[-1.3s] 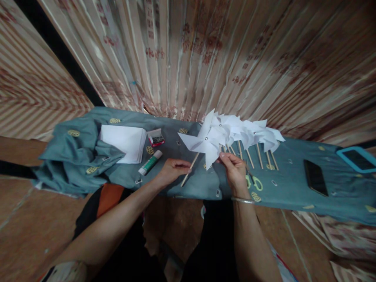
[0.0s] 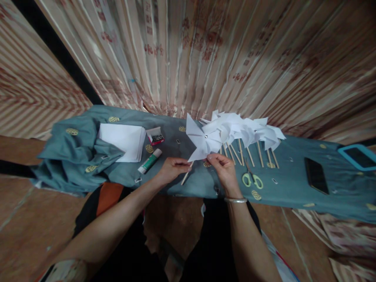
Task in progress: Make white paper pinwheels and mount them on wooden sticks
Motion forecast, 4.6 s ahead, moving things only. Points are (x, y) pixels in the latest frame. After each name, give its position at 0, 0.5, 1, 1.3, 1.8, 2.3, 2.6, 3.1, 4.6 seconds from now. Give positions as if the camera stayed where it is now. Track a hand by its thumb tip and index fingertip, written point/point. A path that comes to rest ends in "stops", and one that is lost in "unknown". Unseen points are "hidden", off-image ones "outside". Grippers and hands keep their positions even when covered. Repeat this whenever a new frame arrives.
white paper pinwheel on a wooden stick: (204, 140) (204, 141) (202, 138) (204, 141) (200, 137) (200, 137) (200, 138) (200, 137) (189, 130)
left hand: (193, 170)/(193, 165) (193, 170)/(193, 166) (191, 167)/(191, 163) (192, 170)/(192, 166) (191, 166)/(190, 163) (192, 166)/(190, 162) (192, 166)/(190, 163) (192, 166)/(191, 162) (191, 159)/(188, 156)
right hand: (207, 156)/(206, 160) (203, 157)/(201, 160) (226, 151)/(222, 155) (222, 151)/(221, 149) (214, 151)/(213, 154) (211, 152)/(210, 155) (210, 153)/(209, 156) (205, 154)/(204, 158) (184, 169)/(185, 173)

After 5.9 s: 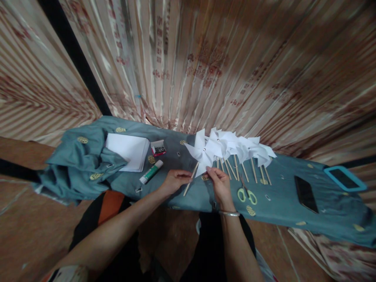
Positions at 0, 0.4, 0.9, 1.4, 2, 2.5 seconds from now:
right hand: (207, 168)/(206, 174) (209, 169)/(208, 175) (201, 169)/(200, 175) (196, 170)/(197, 175) (225, 166)/(223, 166) (213, 168)/(212, 171)

